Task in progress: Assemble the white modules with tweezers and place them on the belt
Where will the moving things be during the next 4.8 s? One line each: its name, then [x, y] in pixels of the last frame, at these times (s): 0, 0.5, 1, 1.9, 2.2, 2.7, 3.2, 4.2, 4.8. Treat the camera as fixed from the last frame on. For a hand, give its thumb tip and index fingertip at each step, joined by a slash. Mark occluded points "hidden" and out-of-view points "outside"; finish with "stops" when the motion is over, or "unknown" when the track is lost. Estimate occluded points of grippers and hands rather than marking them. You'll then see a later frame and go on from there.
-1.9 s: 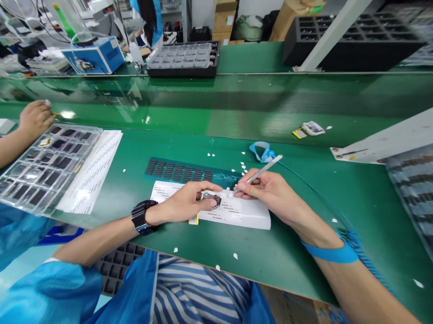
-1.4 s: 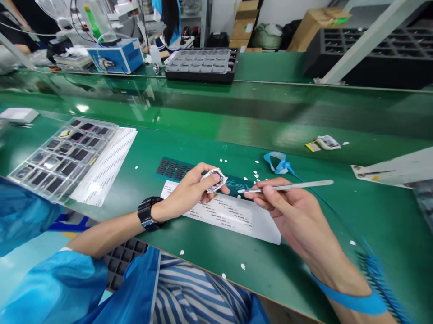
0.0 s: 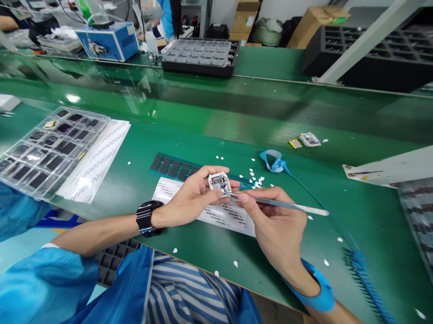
metal tweezers: [281, 204] [267, 185] [244, 182] [277, 177] [276, 191] [268, 196] [270, 195] [279, 204] [302, 174]
white module with yellow battery: [220, 184] [198, 162] [200, 169] [212, 175] [219, 188] [220, 190] [219, 186] [218, 186] [217, 171]
left hand: [229, 192]/[228, 173] [205, 167]/[202, 152] [204, 173]/[204, 160] [216, 175]/[219, 164] [225, 183]/[231, 176] [226, 186]/[233, 179] [222, 204]/[234, 177] [224, 200]/[233, 175] [225, 178]/[227, 157]
right hand: [236, 192]/[245, 196] [232, 181]/[237, 184] [216, 183]/[220, 186] [239, 179]/[242, 181] [235, 190]/[234, 194] [233, 195]/[228, 200] [233, 195]/[231, 196] [235, 199]/[236, 202] [261, 172]/[265, 173]

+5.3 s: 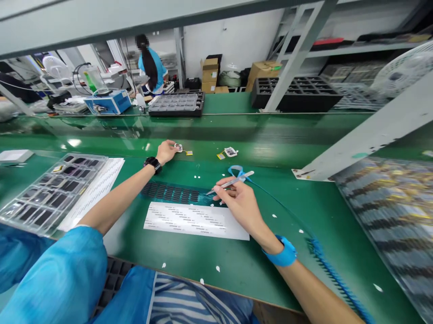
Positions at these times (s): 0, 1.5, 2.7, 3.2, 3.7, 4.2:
metal tweezers: [231, 182] [211, 221] [227, 215] [217, 217] stops
white module with yellow battery: [178, 148] [165, 149] stops
white module with yellow battery: [231, 151] [196, 192] [196, 195] [196, 198] [199, 202] [199, 203]
left hand: [182, 149]/[179, 143] [199, 196]/[200, 187] [200, 199]/[201, 190] [201, 201]/[201, 193] [204, 205]/[208, 199] [204, 206]/[210, 202]
right hand: [212, 185]/[217, 186] [207, 202]/[199, 202] [213, 200]/[207, 201] [211, 200]/[207, 203] stops

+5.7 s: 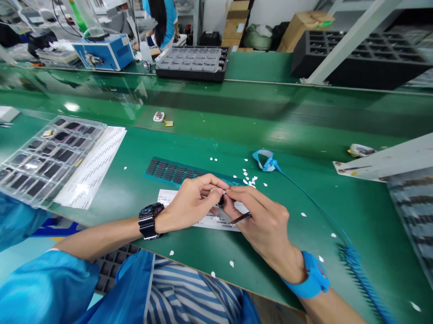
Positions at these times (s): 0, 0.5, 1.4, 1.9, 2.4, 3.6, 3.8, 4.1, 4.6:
metal tweezers: [241, 218] [275, 191] [257, 183] [270, 176] [275, 184] [276, 198] [274, 197] [276, 198] [296, 192]
white module with yellow battery: [221, 198] [211, 207] [212, 206] [213, 192] [212, 181] [217, 185] [217, 185] [217, 186] [214, 184]
left hand: [224, 191]/[228, 191] [218, 195]/[222, 200] [222, 197]/[223, 205] [219, 193]/[225, 185] [222, 181]/[221, 171] [219, 190]/[225, 173] [220, 190]/[225, 173] [222, 192]/[227, 173] [224, 193]/[221, 173]
right hand: [228, 196]/[220, 199] [260, 179]/[247, 199] [237, 193]/[236, 195] [250, 181]/[250, 184] [246, 181]/[250, 183] [236, 188]/[245, 193] [233, 189]/[243, 193] [233, 189]/[242, 195] [258, 182]/[266, 185]

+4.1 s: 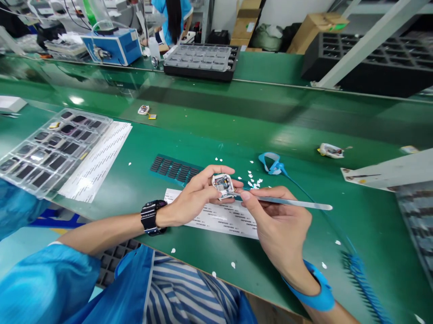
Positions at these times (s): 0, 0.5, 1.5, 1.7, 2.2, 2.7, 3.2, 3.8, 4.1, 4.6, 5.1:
metal tweezers: [284, 202] [306, 197] [242, 179] [238, 173] [274, 172] [266, 183] [263, 184] [264, 186] [275, 182] [275, 185] [282, 195]
white module with yellow battery: [223, 186] [219, 184] [202, 167] [202, 167] [215, 176] [223, 194] [222, 195] [221, 191] stops
left hand: [228, 193]/[233, 174] [230, 194]/[228, 173] [206, 168]/[203, 155] [206, 168]/[203, 155] [216, 167]/[224, 163] [232, 182]/[242, 183] [231, 183]/[241, 182] [228, 200]/[243, 181] [232, 208]/[244, 183] stops
right hand: [240, 190]/[248, 196] [267, 184]/[274, 188] [215, 182]/[221, 183] [215, 178]/[223, 183] [237, 179]/[247, 177] [231, 190]/[239, 190] [228, 191]/[237, 192] [229, 194]/[235, 193] [238, 193]/[246, 188] [236, 196]/[245, 190] [236, 200]/[239, 200]

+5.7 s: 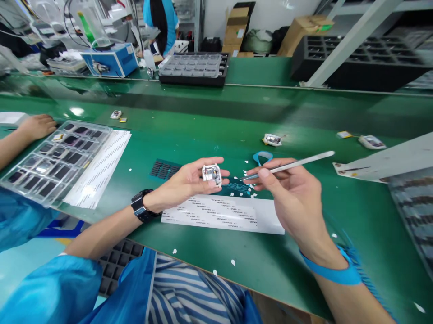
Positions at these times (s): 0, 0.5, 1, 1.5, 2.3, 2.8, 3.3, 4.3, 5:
metal tweezers: [288, 167] [257, 174] [264, 173] [283, 165] [242, 202] hidden hidden [238, 214] [223, 216]
white module with yellow battery: [212, 176] [186, 124] [172, 121] stops
white module with yellow battery: [273, 140] [273, 140] [275, 136] [261, 125] [204, 193] [202, 189] [200, 186] [212, 185] [211, 188]
left hand: [221, 186]/[223, 161] [194, 126]/[189, 116] [269, 140]/[267, 131] [242, 122]/[242, 122] [222, 198]/[222, 188] unknown
right hand: [254, 168]/[261, 169] [234, 177]/[237, 177] [240, 180]/[241, 179] [259, 167]/[252, 171] [229, 199]/[220, 199] unknown

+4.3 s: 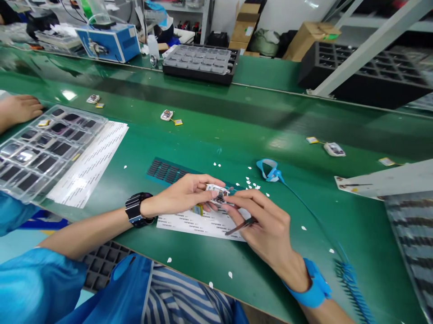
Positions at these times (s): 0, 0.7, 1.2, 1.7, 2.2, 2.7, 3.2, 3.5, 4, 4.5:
metal tweezers: [241, 226] [223, 224] [239, 206] [250, 202] [248, 209] [237, 228] [234, 222] [241, 204] [246, 222] [238, 223]
left hand: [223, 196]/[228, 187] [216, 197]/[225, 190] [219, 194]/[227, 187] [222, 195]/[224, 188] [224, 204]/[228, 190] [222, 198]/[231, 188] [225, 201]/[229, 193] [226, 195]/[225, 188] [224, 210]/[222, 193] [230, 213]/[224, 195]
right hand: [229, 203]/[222, 201] [224, 204]/[215, 203] [221, 201]/[222, 205] [233, 195]/[230, 194] [231, 198]/[226, 193] [226, 204]/[220, 204] [228, 203]/[222, 206] [222, 200]/[230, 201] [238, 199]/[228, 198] [231, 198]/[223, 200]

